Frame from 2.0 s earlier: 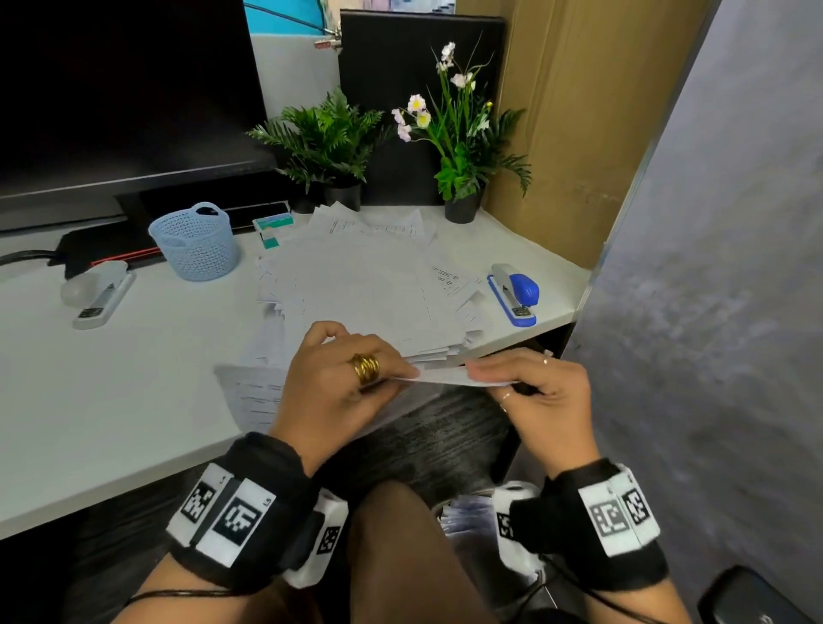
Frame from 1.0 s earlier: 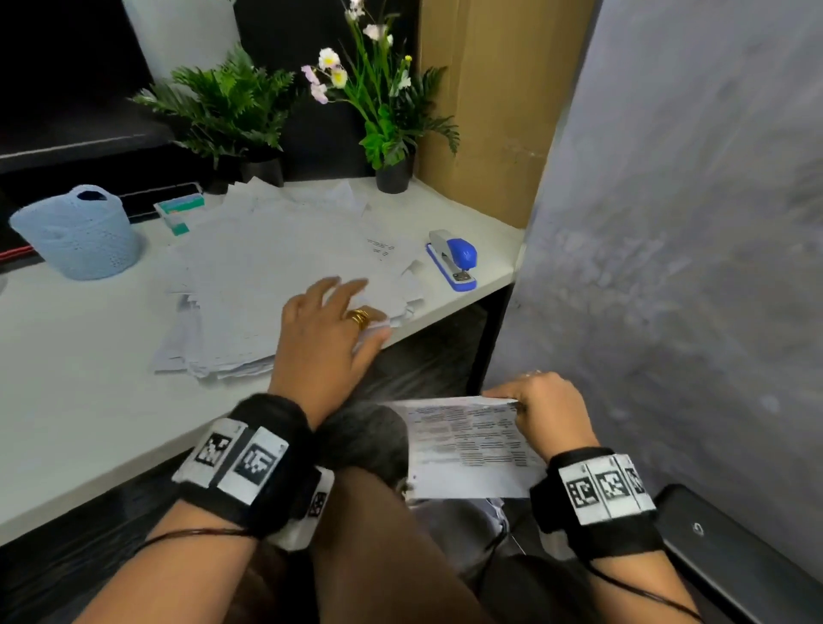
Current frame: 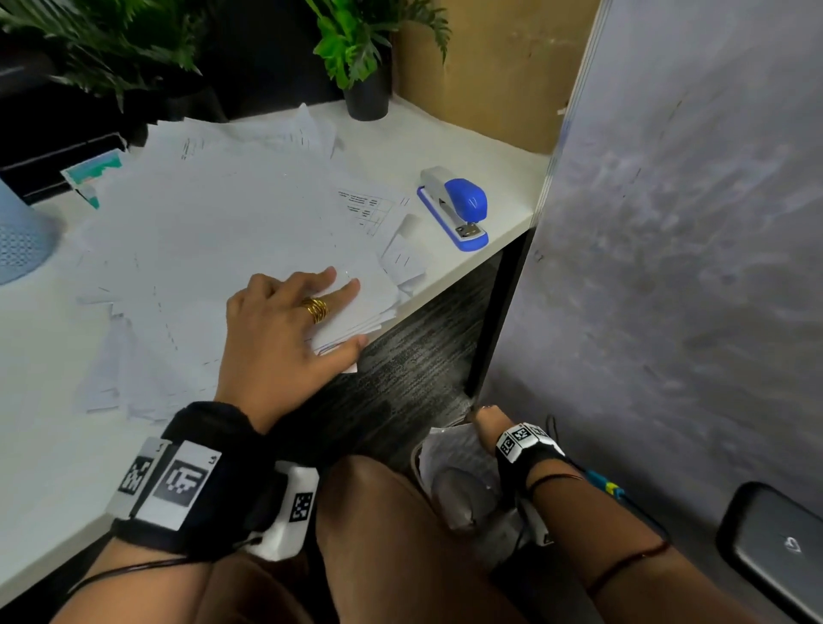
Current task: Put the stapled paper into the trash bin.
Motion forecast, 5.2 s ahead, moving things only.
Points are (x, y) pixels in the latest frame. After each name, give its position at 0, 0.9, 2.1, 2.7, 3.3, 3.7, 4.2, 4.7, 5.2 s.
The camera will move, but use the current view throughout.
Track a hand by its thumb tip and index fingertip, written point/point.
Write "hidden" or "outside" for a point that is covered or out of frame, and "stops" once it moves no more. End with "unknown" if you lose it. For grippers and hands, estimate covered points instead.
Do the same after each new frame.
white sheets with blank top page: (231, 244) (239, 274) (36, 376) (229, 382) (269, 351) (305, 382) (303, 416) (313, 429) (294, 441)
blue and grey stapler: (454, 207) (454, 207) (454, 207) (454, 207) (454, 207) (454, 207) (443, 208) (447, 163) (318, 272)
left hand: (368, 336)/(358, 288) (346, 320)/(340, 282) (272, 287)/(231, 198) (144, 222)/(73, 183) (81, 236)/outside (185, 262)/(149, 247) (232, 295)/(207, 270) (289, 325)/(254, 259) (310, 361)/(217, 265)
right hand: (471, 431)/(467, 424) (400, 265)/(407, 258) (310, 270)/(313, 248) (282, 302)/(335, 234) (355, 304)/(350, 276) (375, 285)/(374, 270) (432, 200)/(465, 164) (434, 164)/(463, 164) (292, 332)/(291, 262)

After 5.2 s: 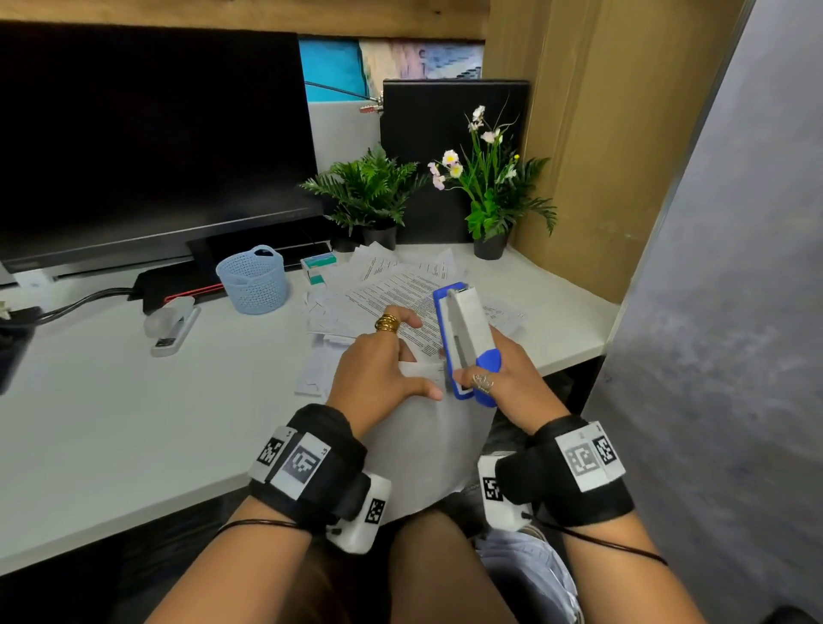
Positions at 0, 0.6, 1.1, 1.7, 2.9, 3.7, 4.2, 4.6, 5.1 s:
white sheets with blank top page: (418, 444) (429, 441) (449, 439) (456, 434) (467, 437) (463, 457) (448, 465) (443, 450) (444, 446)
blue and grey stapler: (465, 341) (501, 331) (548, 323) (528, 335) (558, 346) (557, 348) (532, 355) (545, 337) (545, 336)
left hand: (447, 390)/(417, 325) (434, 365)/(409, 377) (459, 358)/(424, 387) (470, 364)/(465, 367) (480, 386)/(478, 394) (499, 395)/(493, 372) (489, 399)/(476, 407) (453, 372)/(456, 366) (455, 372)/(463, 371)
right hand: (445, 369)/(453, 332) (504, 320)/(492, 306) (563, 292)/(563, 277) (541, 294)/(519, 301) (568, 304)/(557, 309) (581, 301)/(555, 309) (540, 305)/(514, 313) (537, 321)/(560, 322) (523, 301)/(534, 296)

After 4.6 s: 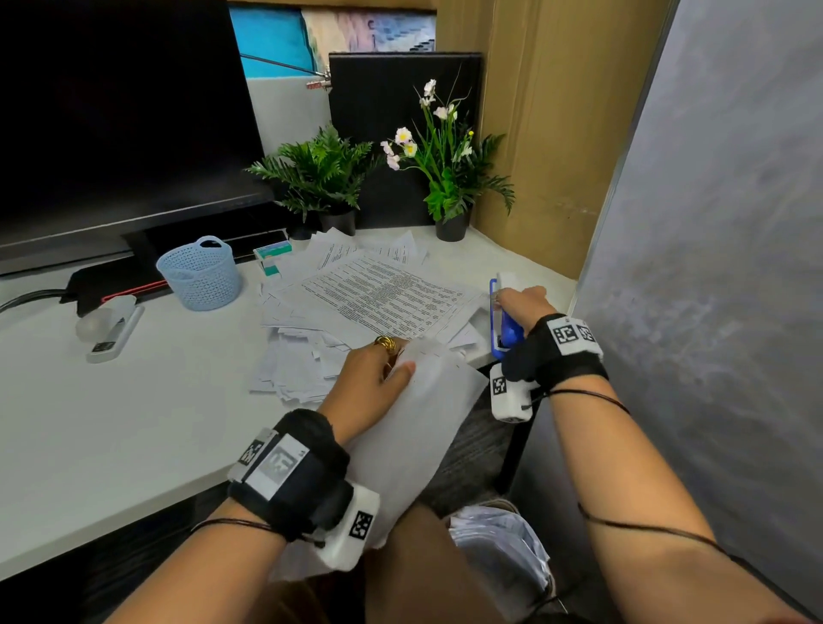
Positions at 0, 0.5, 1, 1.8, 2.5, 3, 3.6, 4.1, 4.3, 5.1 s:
white sheets with blank top page: (405, 437) (408, 428) (407, 420) (456, 412) (474, 490) (492, 534) (478, 489) (497, 503) (493, 500) (511, 456)
left hand: (412, 358)/(415, 352) (414, 358)/(423, 356) (408, 361)/(414, 361) (427, 394)/(432, 376) (477, 387)/(467, 366) (460, 382)/(440, 347) (456, 391)/(440, 341) (453, 397)/(440, 340) (451, 398)/(439, 341) (441, 460)/(423, 418)
right hand: (497, 301)/(520, 300) (483, 281)/(493, 276) (444, 369)/(446, 356) (497, 374)/(483, 378) (544, 450)/(518, 439) (524, 473)/(521, 474) (521, 475)/(507, 476) (552, 495)/(529, 489) (540, 483)/(519, 462) (598, 463)/(585, 434)

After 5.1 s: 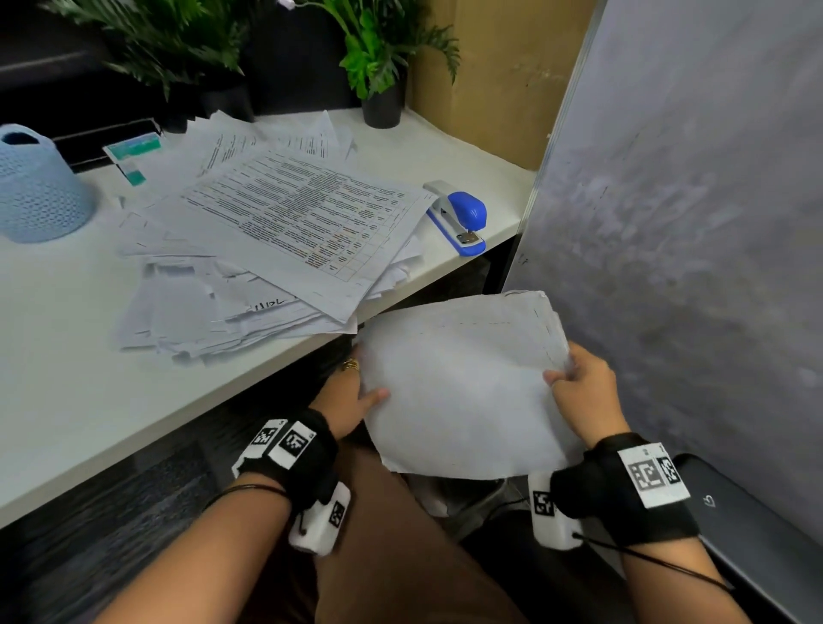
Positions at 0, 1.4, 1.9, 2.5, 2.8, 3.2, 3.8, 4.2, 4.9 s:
white sheets with blank top page: (465, 386) (508, 401) (479, 387) (452, 452) (441, 454) (452, 466) (452, 466) (452, 466) hidden
sheets printed with dense text: (293, 219) (293, 219) (293, 219) (293, 219) (293, 219) (293, 219) (305, 216) (315, 232) (323, 334)
left hand: (389, 391)/(366, 346) (447, 388)/(483, 349) (489, 453)/(507, 391) (419, 287)/(392, 231) (408, 302)/(392, 242) (408, 307)/(393, 241) (366, 292)/(349, 261) (386, 326)/(350, 311) (308, 220)/(310, 196)
right hand: (556, 376)/(542, 346) (525, 369)/(529, 367) (493, 380)/(489, 387) (468, 419)/(462, 417) (445, 441)/(442, 417) (450, 430)/(449, 402) (429, 257)/(422, 267) (407, 252)/(412, 227) (428, 298)/(414, 260)

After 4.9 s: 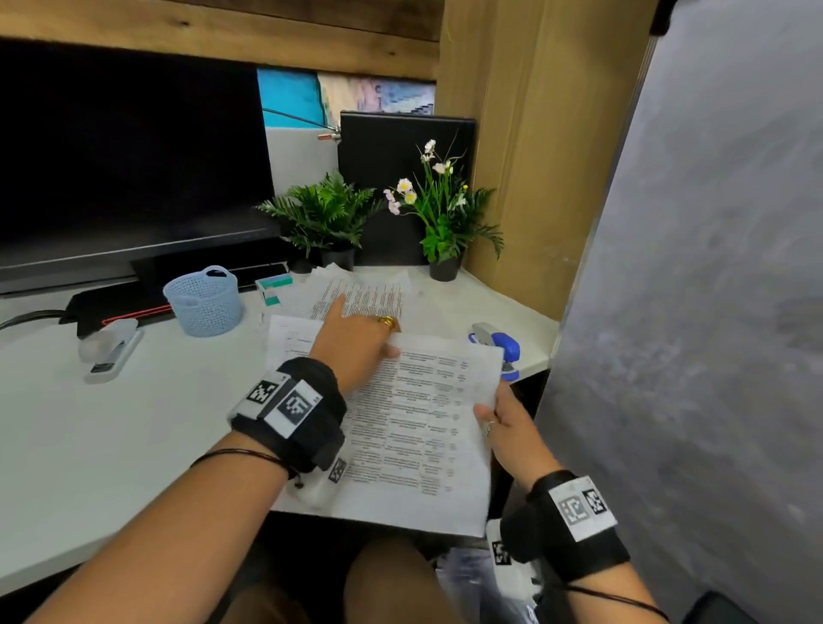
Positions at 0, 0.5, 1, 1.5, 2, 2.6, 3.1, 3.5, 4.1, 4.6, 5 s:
sheets printed with dense text: (392, 425) (359, 443) (352, 456) (366, 459) (366, 448) (371, 461) (373, 463) (380, 485) (382, 495) (381, 487) (376, 471)
blue and grey stapler: (496, 349) (482, 345) (480, 347) (485, 363) (503, 375) (497, 384) (497, 388) (493, 394) (496, 365) (492, 347) (496, 348)
left hand: (398, 342)/(399, 327) (375, 369)/(382, 355) (405, 383)/(389, 380) (426, 395)/(413, 390) (440, 388)/(427, 387) (450, 399)/(434, 398) (460, 406)/(431, 415) (468, 436)/(438, 409) (441, 417)/(420, 410) (428, 413)/(411, 409) (421, 397)/(409, 397)
right hand: (474, 407)/(465, 378) (484, 335)/(499, 331) (479, 344)/(490, 352) (468, 346)/(478, 337) (495, 344)/(494, 350) (481, 350)/(483, 359) (499, 353)/(493, 364) (493, 359)/(488, 365) (488, 347)/(497, 348) (487, 336)/(505, 328) (456, 414)/(448, 395)

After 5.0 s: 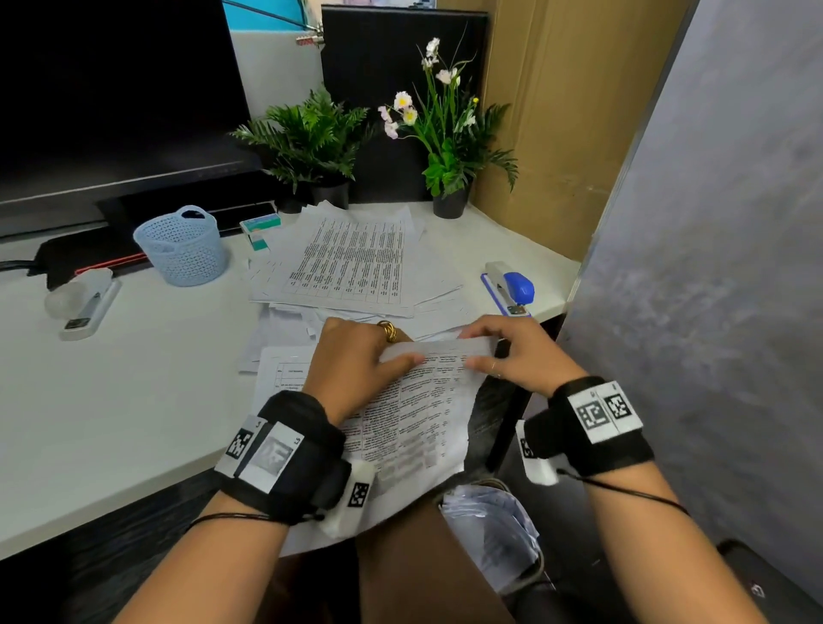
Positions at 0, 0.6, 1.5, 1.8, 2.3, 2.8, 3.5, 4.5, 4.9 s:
sheets printed with dense text: (379, 431) (452, 382) (499, 512) (485, 511) (480, 514) (484, 527) stops
sheets printed with a table: (345, 260) (345, 260) (345, 260) (345, 260) (345, 260) (345, 260) (345, 260) (351, 275) (370, 302)
left hand: (427, 350)/(413, 349) (437, 371)/(437, 380) (473, 382)/(467, 325) (475, 391)/(465, 326) (474, 389)/(467, 324) (475, 390)/(467, 324) (479, 389)/(462, 328) (404, 327)/(400, 323) (453, 362)/(426, 372)
right hand: (465, 366)/(457, 346) (510, 372)/(499, 369) (518, 455)/(511, 455) (508, 465)/(508, 464) (463, 489)/(488, 465) (463, 475)/(495, 453) (489, 442)/(488, 459) (448, 328)/(443, 318) (442, 332)/(439, 343)

